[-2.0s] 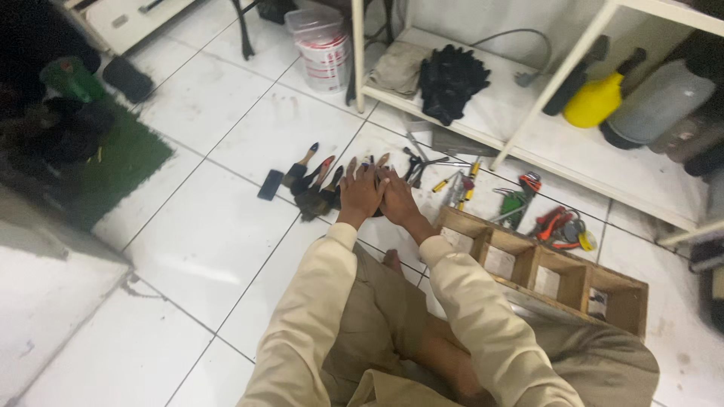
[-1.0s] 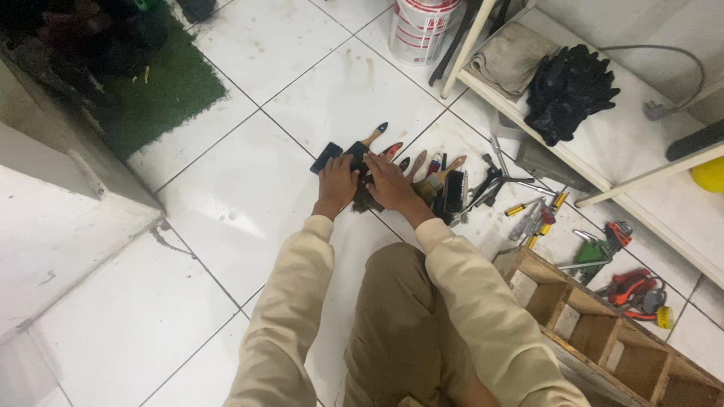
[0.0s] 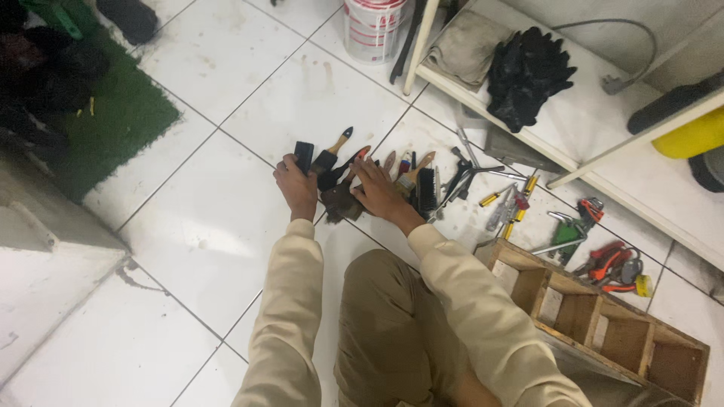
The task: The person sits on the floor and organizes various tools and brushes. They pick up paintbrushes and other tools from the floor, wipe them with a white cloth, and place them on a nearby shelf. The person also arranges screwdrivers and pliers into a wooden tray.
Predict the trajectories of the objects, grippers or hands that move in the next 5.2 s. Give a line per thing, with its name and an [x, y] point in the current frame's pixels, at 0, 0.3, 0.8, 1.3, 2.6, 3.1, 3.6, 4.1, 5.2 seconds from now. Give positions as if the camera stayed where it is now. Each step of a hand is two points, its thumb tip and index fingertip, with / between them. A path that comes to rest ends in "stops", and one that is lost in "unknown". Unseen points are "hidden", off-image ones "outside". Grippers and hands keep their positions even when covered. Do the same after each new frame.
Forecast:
black rectangular block brush: [302, 158] [355, 140] [477, 143] [571, 183] [540, 142] [543, 139] [549, 144] stops
left hand: [308, 172]/[294, 159] [358, 157]/[347, 139] [475, 162]/[477, 141] [579, 203]/[587, 179] [548, 137]/[567, 130] [564, 141]/[569, 123] [507, 153]/[510, 137] [385, 158]/[384, 144] [334, 211]/[341, 189]
right hand: [351, 187]/[348, 164] [382, 182]/[384, 154] [478, 179]/[485, 152] [586, 213]/[593, 194] [567, 165]/[581, 138] [571, 172]/[597, 138] [517, 166]/[529, 132] [405, 173]/[404, 141] [374, 203]/[370, 182]

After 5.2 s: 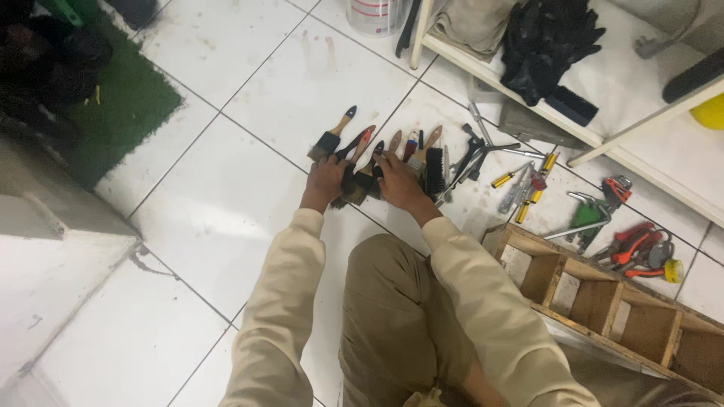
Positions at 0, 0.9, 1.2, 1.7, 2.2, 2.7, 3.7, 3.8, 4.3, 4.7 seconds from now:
black-bristled scrub brush: [434, 171] [442, 178] [442, 174] [502, 142] [587, 94] [592, 81] [595, 90] stops
left hand: [339, 187]/[345, 164] [349, 169]/[351, 160] [374, 166]/[377, 156] [476, 148]/[489, 125] [556, 126]/[576, 106] [569, 115]/[589, 94] [545, 113]/[562, 83] [531, 112]/[540, 83] [406, 154]/[403, 135] [383, 178]/[377, 159]
right hand: [379, 177]/[374, 155] [428, 190]/[445, 167] [433, 191]/[450, 167] [509, 167]/[520, 135] [603, 115]/[617, 79] [620, 92]/[620, 70] [565, 101]/[571, 76] [544, 104]/[549, 82] [428, 153]/[423, 135] [404, 181]/[401, 168]

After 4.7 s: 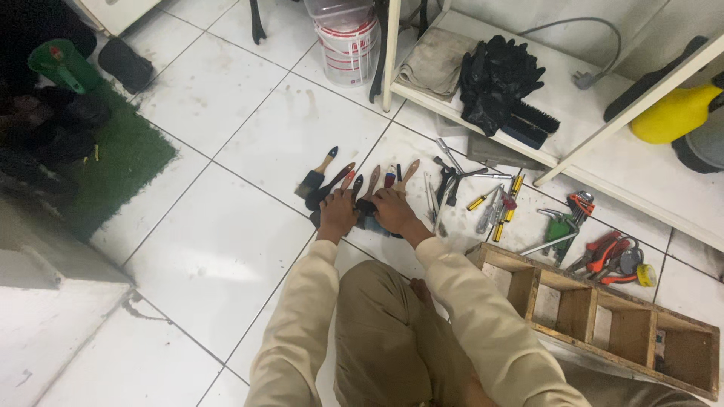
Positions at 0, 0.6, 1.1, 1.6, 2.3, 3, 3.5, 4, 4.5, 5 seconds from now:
black-handled paintbrush: [355, 189] [382, 168] [497, 169] [573, 192] [590, 165] [595, 155] [591, 155] [583, 166] stops
left hand: [356, 211]/[350, 194] [386, 182]/[380, 165] [500, 178]/[500, 162] [592, 207]/[588, 195] [599, 179]/[611, 164] [592, 190]/[605, 174] [588, 190]/[595, 178] [586, 198]/[599, 178] [517, 189]/[524, 169] [415, 189]/[416, 165]
right hand: [375, 212]/[372, 200] [396, 180]/[394, 171] [502, 180]/[503, 170] [593, 207]/[590, 200] [597, 176]/[606, 167] [605, 179]/[606, 169] [607, 184]/[607, 168] [592, 198]/[604, 183] [527, 191]/[535, 175] [430, 196]/[433, 175]

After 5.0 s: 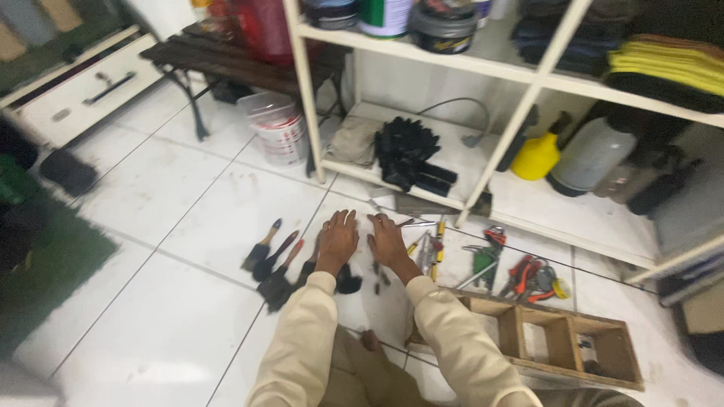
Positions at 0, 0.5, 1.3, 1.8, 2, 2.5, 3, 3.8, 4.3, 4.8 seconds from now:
paintbrush with red-tipped handle: [285, 266] [285, 266] [295, 238] [389, 231] [435, 249] [515, 241] [512, 209] [500, 196] stops
left hand: [355, 231]/[353, 211] [294, 257]/[289, 245] [301, 243]/[297, 242] [390, 237]/[390, 234] [439, 254]/[435, 253] [522, 245]/[518, 239] [509, 219]/[511, 207] [496, 217]/[500, 203] [494, 217]/[497, 203] [488, 219]/[489, 210]
right hand: [369, 236]/[368, 218] [314, 253]/[311, 238] [309, 249]/[307, 236] [392, 233]/[392, 225] [440, 254]/[437, 244] [524, 249]/[524, 233] [517, 213]/[520, 204] [507, 201]/[507, 198] [509, 200]/[511, 197] [517, 208]/[514, 205]

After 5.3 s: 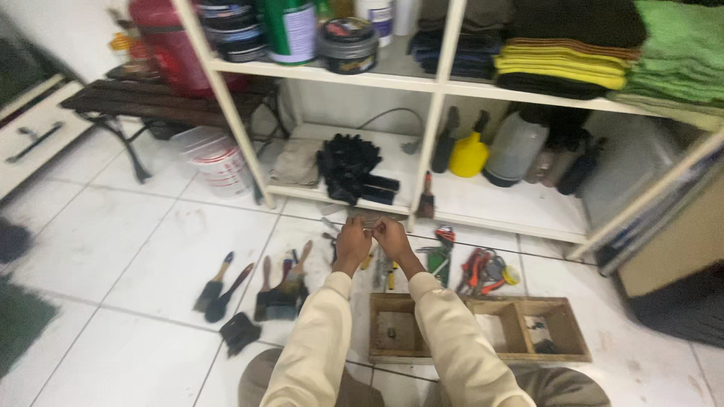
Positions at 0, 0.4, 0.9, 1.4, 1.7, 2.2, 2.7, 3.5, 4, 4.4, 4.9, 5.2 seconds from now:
wide dark brush without a handle: [240, 332] [240, 332] [240, 332] [252, 330] [259, 291] [333, 251] [414, 262] [438, 264] stops
left hand: [367, 231]/[363, 222] [284, 257]/[281, 249] [249, 308]/[244, 300] [257, 319]/[239, 311] [270, 286]/[247, 285] [341, 251]/[322, 247] [405, 266]/[401, 249] [436, 279]/[436, 257] [437, 278]/[435, 256] [436, 273]/[426, 248] [437, 275]/[431, 254] [435, 274]/[430, 257]
right hand: [374, 229]/[374, 227] [306, 257]/[307, 253] [283, 291]/[279, 282] [292, 294]/[281, 281] [292, 283]/[286, 271] [336, 248]/[331, 253] [418, 257]/[416, 249] [446, 266]/[458, 246] [444, 268]/[456, 249] [438, 277]/[449, 259] stops

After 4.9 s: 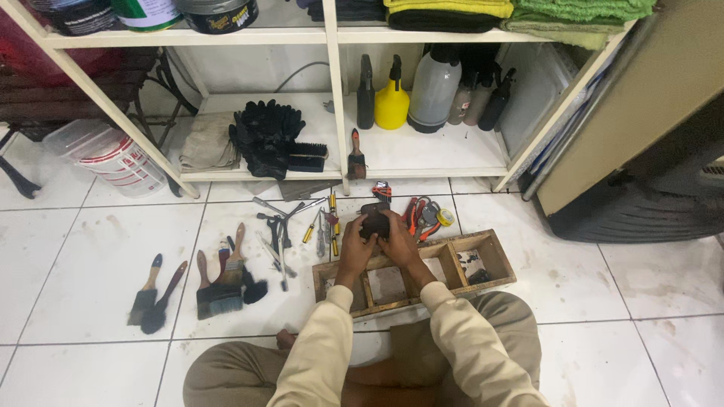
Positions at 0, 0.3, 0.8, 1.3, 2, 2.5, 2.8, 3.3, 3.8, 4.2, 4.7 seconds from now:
wide dark brush without a handle: [376, 220] [375, 220] [377, 210] [378, 171] [380, 152] [377, 155] stops
left hand: [375, 232]/[365, 212] [373, 231]/[365, 215] [374, 221]/[368, 206] [374, 177]/[369, 165] [366, 157]/[359, 142] [374, 164]/[374, 146] [375, 178]/[375, 160] [357, 191]/[359, 172] [298, 216]/[292, 206] [248, 251]/[241, 244] [179, 276]/[174, 271]
right hand: [378, 236]/[381, 210] [378, 237]/[382, 212] [375, 222]/[381, 206] [375, 183]/[381, 165] [379, 159]/[384, 143] [381, 165]/[380, 149] [379, 172]/[379, 149] [361, 182]/[362, 162] [302, 224]/[298, 205] [257, 259]/[251, 243] [209, 281]/[207, 265]

